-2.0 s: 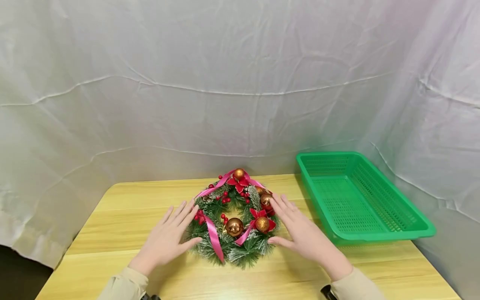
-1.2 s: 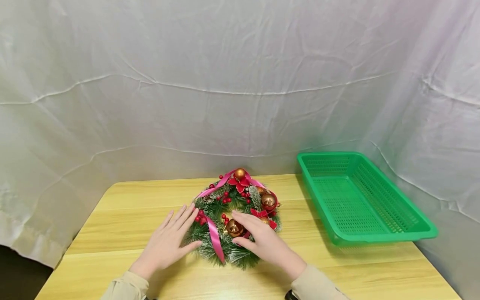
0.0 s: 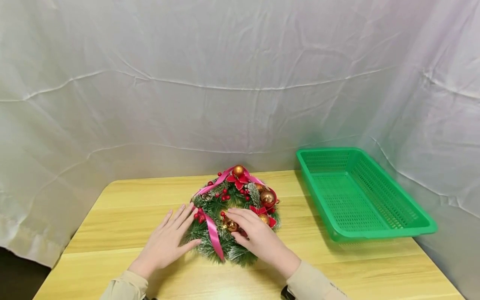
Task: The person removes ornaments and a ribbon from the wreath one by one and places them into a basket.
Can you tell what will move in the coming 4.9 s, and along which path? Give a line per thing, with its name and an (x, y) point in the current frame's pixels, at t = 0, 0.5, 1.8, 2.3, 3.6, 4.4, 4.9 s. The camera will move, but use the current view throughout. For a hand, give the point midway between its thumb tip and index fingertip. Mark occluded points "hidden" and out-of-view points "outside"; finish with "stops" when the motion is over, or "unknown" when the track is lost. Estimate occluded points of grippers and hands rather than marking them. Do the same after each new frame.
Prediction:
large shiny bronze ball ornament: (233, 224) (256, 207) (331, 206) (346, 207) (341, 228) stops
right hand: (231, 224) (256, 208) (332, 205) (346, 203) (340, 205) (271, 219) (262, 221)

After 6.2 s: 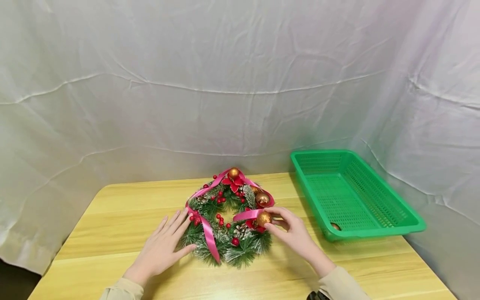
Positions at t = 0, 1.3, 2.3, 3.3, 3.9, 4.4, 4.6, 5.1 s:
small matte gold ball ornament: (264, 219) (314, 200) (348, 198) (360, 209) (343, 213) stops
right hand: (266, 217) (318, 199) (351, 198) (360, 206) (358, 202) (318, 192) (295, 192) (264, 198)

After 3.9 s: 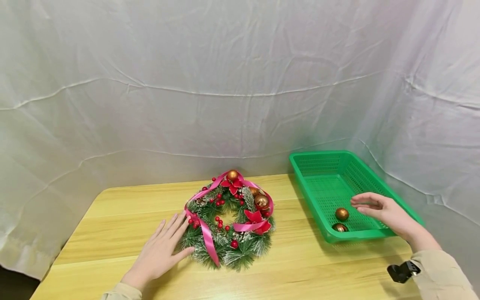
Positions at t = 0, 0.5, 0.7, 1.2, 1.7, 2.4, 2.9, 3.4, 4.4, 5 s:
large shiny bronze ball ornament: (261, 202) (261, 202) (261, 202) (261, 202) (261, 202) (260, 200) (256, 195) (268, 189) (314, 196) (338, 195)
right hand: (357, 203) (317, 193) (293, 194) (263, 200) (259, 202) (258, 201) (256, 194) (269, 188) (314, 195) (339, 193)

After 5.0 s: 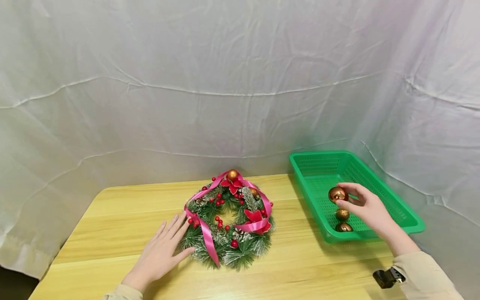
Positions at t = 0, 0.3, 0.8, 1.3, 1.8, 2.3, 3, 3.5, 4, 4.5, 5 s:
large shiny bronze ball ornament: (338, 195) (347, 197) (353, 200) (362, 199) (358, 214) stops
right hand: (339, 193) (349, 194) (354, 196) (361, 195) (360, 197) (345, 191) (287, 181) (266, 181) (257, 187) stops

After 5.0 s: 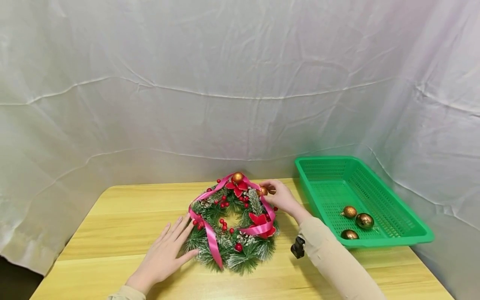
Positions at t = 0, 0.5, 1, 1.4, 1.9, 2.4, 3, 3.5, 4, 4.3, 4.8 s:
small matte gold ball ornament: (263, 191) (266, 190) (271, 190) (276, 191) (277, 193) (282, 190) (289, 189) (292, 192) (300, 196) (308, 196) (324, 194)
right hand: (262, 192) (265, 191) (270, 190) (276, 191) (275, 193) (279, 189) (287, 188) (290, 191) (297, 194) (306, 194) (322, 191)

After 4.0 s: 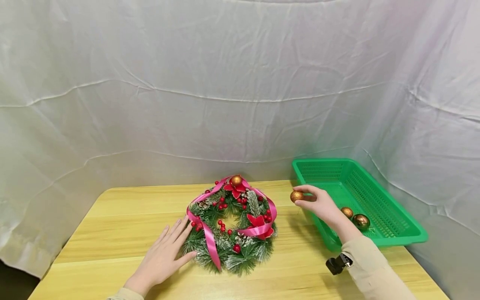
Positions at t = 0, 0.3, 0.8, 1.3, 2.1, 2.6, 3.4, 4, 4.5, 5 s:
small matte gold ball ornament: (297, 197) (305, 197) (320, 194) (331, 198) (334, 207) (332, 210) (331, 211) (332, 225) (332, 225) hidden
right hand: (295, 195) (304, 195) (319, 192) (331, 196) (333, 205) (330, 208) (330, 209) (330, 207) (316, 195) (285, 181)

